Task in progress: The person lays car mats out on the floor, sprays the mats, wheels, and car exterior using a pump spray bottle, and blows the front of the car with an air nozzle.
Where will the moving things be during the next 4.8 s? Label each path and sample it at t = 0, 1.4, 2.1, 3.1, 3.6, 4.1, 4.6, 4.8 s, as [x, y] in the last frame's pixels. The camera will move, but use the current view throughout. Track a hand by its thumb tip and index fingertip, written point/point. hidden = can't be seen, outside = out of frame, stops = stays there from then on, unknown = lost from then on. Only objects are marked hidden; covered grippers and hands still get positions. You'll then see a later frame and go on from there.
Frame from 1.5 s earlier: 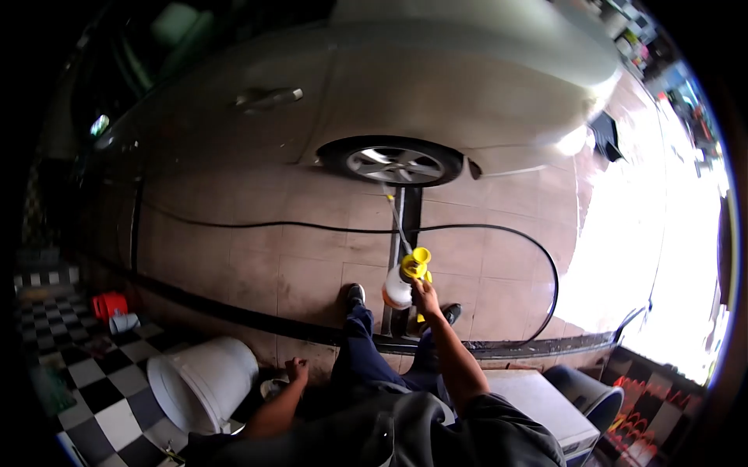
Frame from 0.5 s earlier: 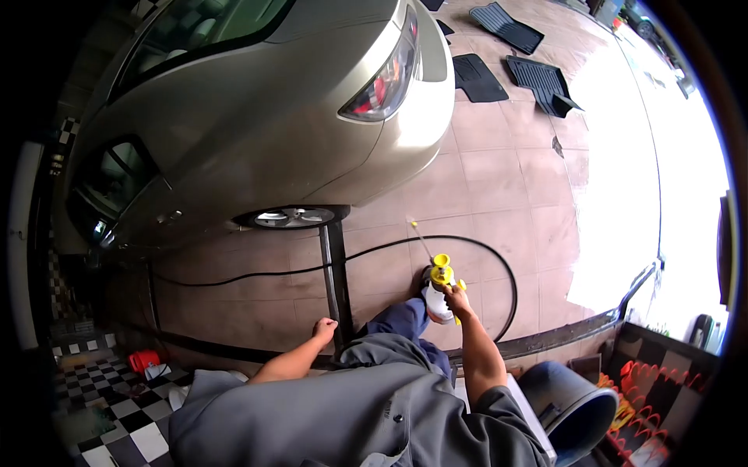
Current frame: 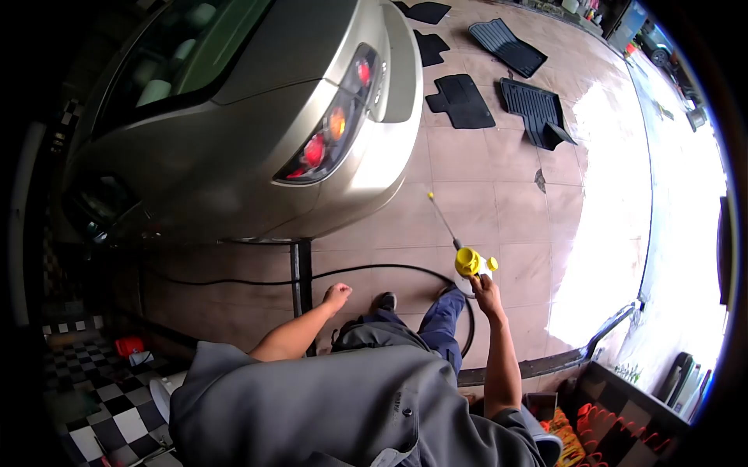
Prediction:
white pump spray bottle with yellow top: [470, 271] [584, 116] [568, 107] [537, 115] [567, 130] [578, 120] [588, 139] [587, 140]
left hand: [351, 289]/[350, 292] [583, 99]/[581, 99] [563, 102]/[560, 100] [498, 138]/[494, 137] [502, 133]/[500, 132] stops
right hand: [471, 278]/[476, 286] [582, 121]/[586, 129] [566, 114]/[570, 119] [533, 115]/[536, 120] [571, 127]/[572, 132] [582, 114]/[582, 120] [591, 132]/[592, 138] [591, 133]/[593, 139]

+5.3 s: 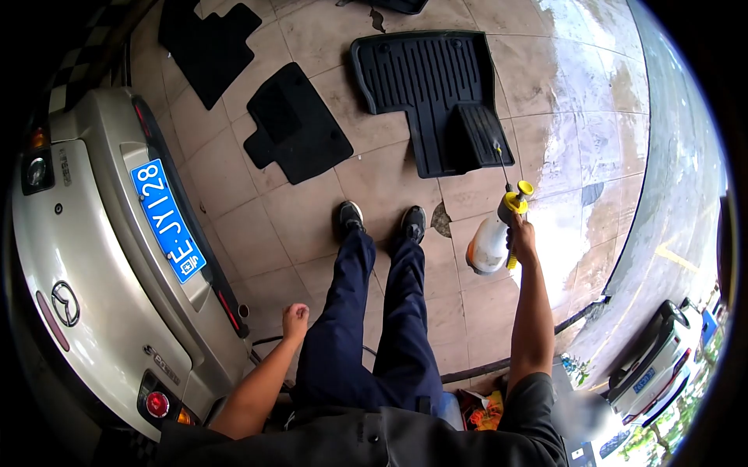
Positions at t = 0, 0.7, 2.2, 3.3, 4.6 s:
white pump spray bottle with yellow top: [496, 236] [450, 252] [453, 100] outside outside
left hand: [307, 309]/[304, 308] [303, 309]/[300, 308] [244, 227]/[247, 231] [181, 94]/[185, 101] [195, 12]/[199, 18]
right hand: [516, 212]/[511, 229] [460, 234]/[460, 249] [460, 79]/[462, 97] outside outside

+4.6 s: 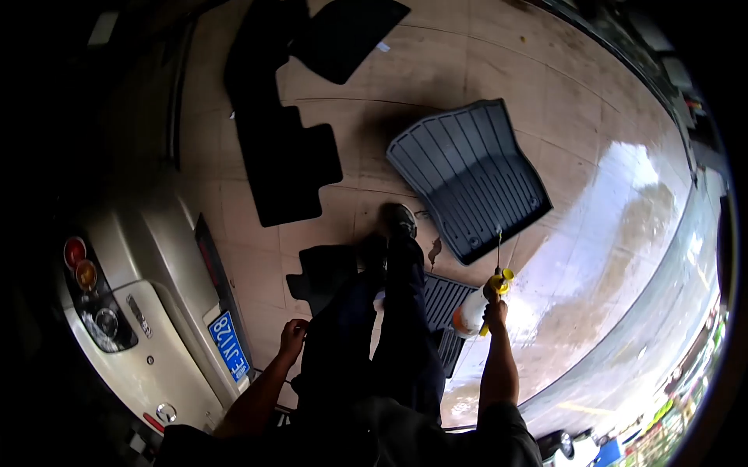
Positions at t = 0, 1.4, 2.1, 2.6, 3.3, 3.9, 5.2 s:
white pump spray bottle with yellow top: [479, 305] [313, 161] [400, 79] [385, 40] outside outside outside
left hand: [304, 323]/[306, 324] [300, 336]/[304, 335] [259, 245]/[266, 247] [237, 187]/[243, 193] [235, 122]/[239, 128] [302, 11]/[306, 19] outside
right hand: [496, 290]/[489, 304] [302, 153]/[317, 157] [385, 69]/[400, 80] [384, 25]/[392, 39] outside outside outside

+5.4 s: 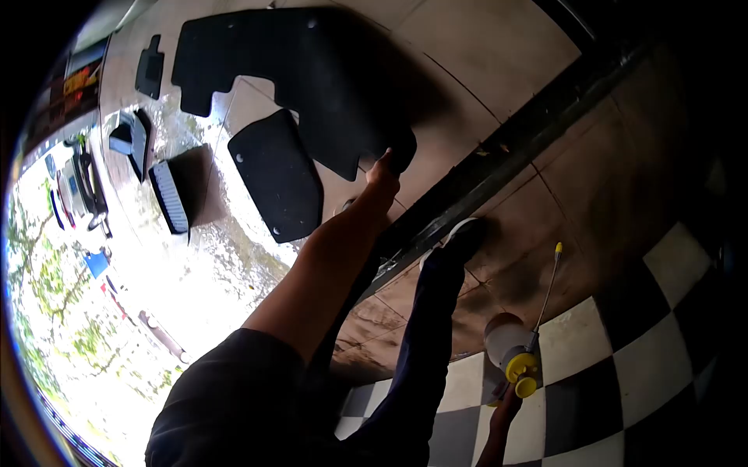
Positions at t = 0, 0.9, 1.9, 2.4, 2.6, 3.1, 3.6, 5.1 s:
white pump spray bottle with yellow top: [512, 349] [464, 316] [417, 351] [370, 250] [360, 181] [466, 270] [421, 288] hidden
long black carpet car mat: [306, 68] [278, 49] stops
left hand: [385, 148]/[387, 152] [429, 283]/[425, 257] [333, 389]/[328, 343] [262, 323]/[235, 280] [255, 323]/[242, 305] [249, 355]/[242, 348] [253, 364]/[249, 359] [21, 247]/[38, 244]
right hand: [516, 384]/[507, 384] [469, 338]/[472, 345] [424, 353]/[445, 352] [360, 275]/[393, 273] [346, 195]/[383, 191] [473, 257]/[481, 283] [407, 291]/[434, 287] unknown

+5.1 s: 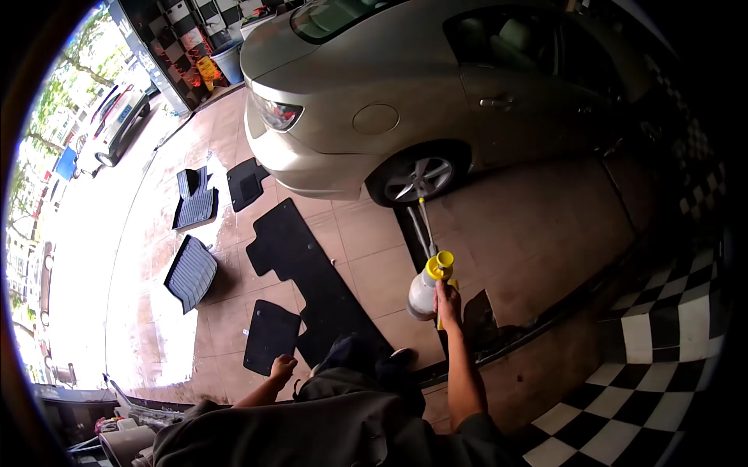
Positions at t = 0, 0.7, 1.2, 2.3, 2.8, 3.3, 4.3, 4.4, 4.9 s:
white pump spray bottle with yellow top: [428, 287] [512, 235] [498, 211] [508, 221] [486, 215] [463, 236] [444, 233] [444, 228] [464, 225]
left hand: [294, 360]/[293, 361] [403, 250]/[400, 253] [508, 194]/[499, 184] [506, 207]/[498, 203] [449, 308]/[443, 307] stops
right hand: [441, 281]/[437, 294] [518, 224]/[515, 237] [497, 220]/[499, 225] [508, 237]/[509, 244] [494, 217]/[492, 223] [467, 235]/[468, 241] [453, 235]/[453, 240] [456, 231]/[454, 235] [465, 224]/[466, 230]

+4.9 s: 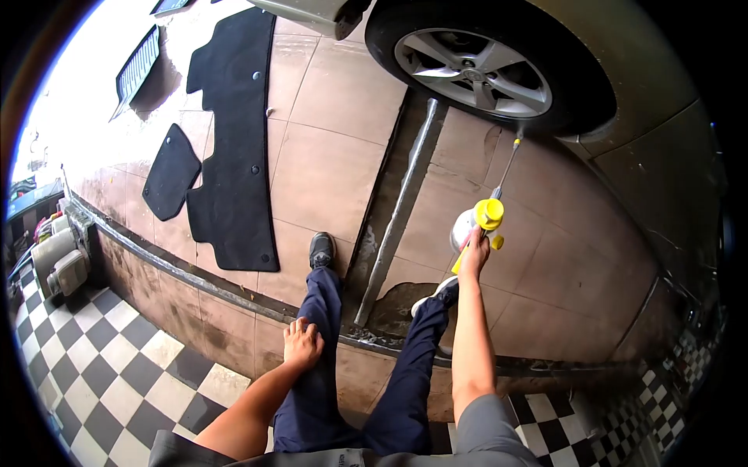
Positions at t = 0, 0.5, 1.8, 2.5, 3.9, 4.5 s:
white pump spray bottle with yellow top: [476, 226] [426, 207] [469, 231] [404, 216] [536, 366] [619, 407]
left hand: [320, 336]/[314, 328] [322, 336]/[317, 328] [319, 332]/[312, 325] [313, 333]/[306, 324] [264, 369]/[262, 363] [466, 399]/[452, 388]
right hand: [478, 226]/[471, 235] [442, 226]/[432, 231] [482, 264]/[469, 262] [422, 219]/[416, 226] [543, 373]/[527, 377] [609, 424]/[603, 418]

